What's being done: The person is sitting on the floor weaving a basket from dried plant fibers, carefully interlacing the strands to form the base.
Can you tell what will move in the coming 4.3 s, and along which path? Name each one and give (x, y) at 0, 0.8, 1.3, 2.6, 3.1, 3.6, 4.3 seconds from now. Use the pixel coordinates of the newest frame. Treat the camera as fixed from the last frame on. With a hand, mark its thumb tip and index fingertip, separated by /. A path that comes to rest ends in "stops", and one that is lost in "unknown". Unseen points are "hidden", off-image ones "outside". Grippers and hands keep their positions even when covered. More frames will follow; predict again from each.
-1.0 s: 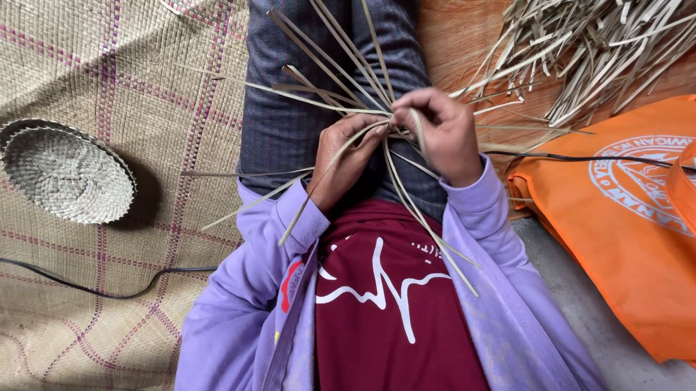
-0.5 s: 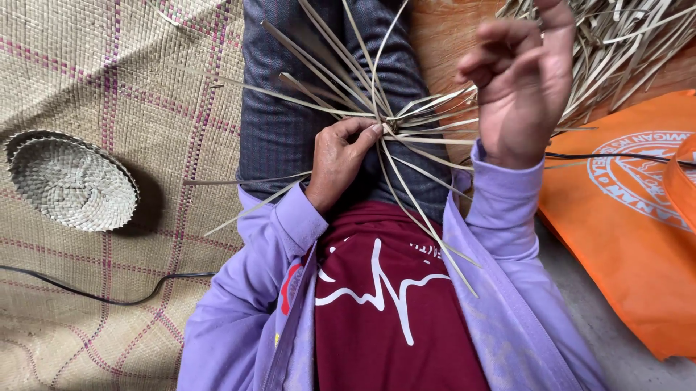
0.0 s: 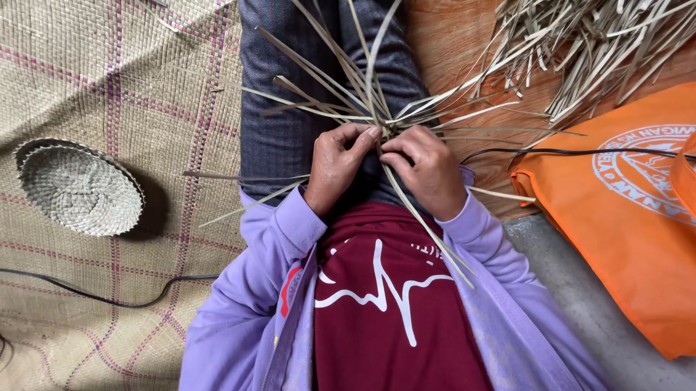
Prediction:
left hand: (377, 132)/(380, 136) (375, 128)/(377, 128) (372, 135)/(375, 123) (388, 131)/(383, 119) (379, 118)/(377, 123) (370, 118)/(367, 116) (390, 144)/(388, 141)
right hand: (380, 154)/(382, 148) (449, 147)/(444, 148) (384, 101)/(404, 91) (401, 123)/(405, 126) (402, 118)/(404, 120) (399, 123)/(405, 113) (387, 156)/(399, 137)

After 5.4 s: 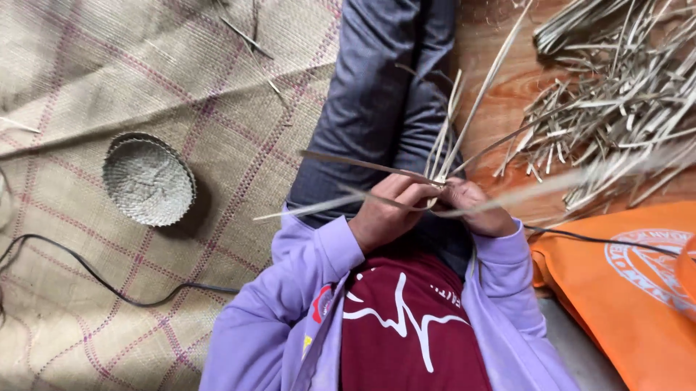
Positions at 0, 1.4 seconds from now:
right hand: (445, 189)/(443, 204) (444, 196)/(432, 189)

